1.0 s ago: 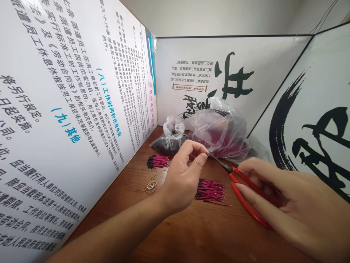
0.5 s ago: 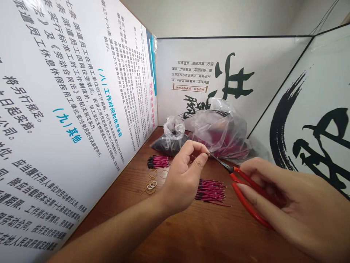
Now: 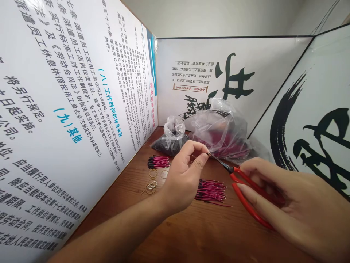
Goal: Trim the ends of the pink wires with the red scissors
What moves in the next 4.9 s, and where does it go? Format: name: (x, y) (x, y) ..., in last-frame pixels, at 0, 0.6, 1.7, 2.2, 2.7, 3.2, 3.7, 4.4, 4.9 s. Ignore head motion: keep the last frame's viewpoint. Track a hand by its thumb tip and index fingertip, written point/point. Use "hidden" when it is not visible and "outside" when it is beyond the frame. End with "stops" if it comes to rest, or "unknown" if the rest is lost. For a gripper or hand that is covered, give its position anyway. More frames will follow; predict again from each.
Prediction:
red-handled scissors: (237, 175) (237, 174) (228, 169) (232, 170) (234, 171) (235, 169) (234, 169) (243, 164) (237, 171)
pink wire with black tip: (209, 153) (209, 154) (204, 152) (205, 151) (205, 151) (205, 151) (203, 149) (207, 152) (207, 152)
left hand: (207, 154)/(209, 158) (207, 154)/(208, 158) (203, 151)/(204, 154) (204, 151)/(206, 154) (205, 151)/(205, 154) (205, 152)/(204, 154) (203, 150)/(202, 148) (207, 154)/(208, 151) (207, 153)/(205, 153)
right hand: (239, 188)/(244, 187) (235, 184)/(242, 186) (226, 176)/(237, 182) (232, 179)/(243, 185) (232, 180)/(240, 180) (233, 179)/(240, 180) (235, 180)/(243, 184) (241, 174)/(248, 174) (237, 182)/(246, 184)

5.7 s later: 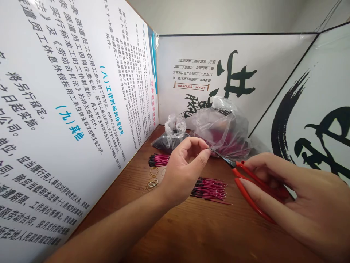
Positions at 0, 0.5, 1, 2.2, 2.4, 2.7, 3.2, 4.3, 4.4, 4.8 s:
right hand: (240, 178)/(246, 182) (241, 179)/(247, 182) (238, 181)/(245, 182) (237, 186)/(245, 187) (239, 188)/(246, 189) (238, 183)/(245, 186) (238, 184)/(243, 186) (237, 183)/(243, 184) (236, 183)/(244, 185) (238, 186)/(246, 190)

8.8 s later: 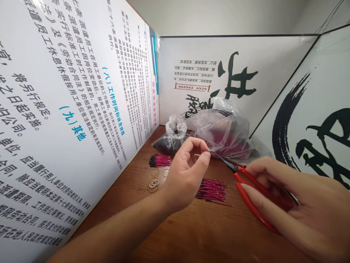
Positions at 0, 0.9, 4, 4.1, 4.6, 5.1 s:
left hand: (210, 152)/(207, 155) (210, 152)/(207, 154) (214, 153)/(210, 155) (213, 153)/(210, 154) (201, 146)/(206, 154) (208, 151)/(209, 157)
right hand: (243, 182)/(249, 185) (242, 188)/(248, 186) (239, 192)/(245, 188) unknown

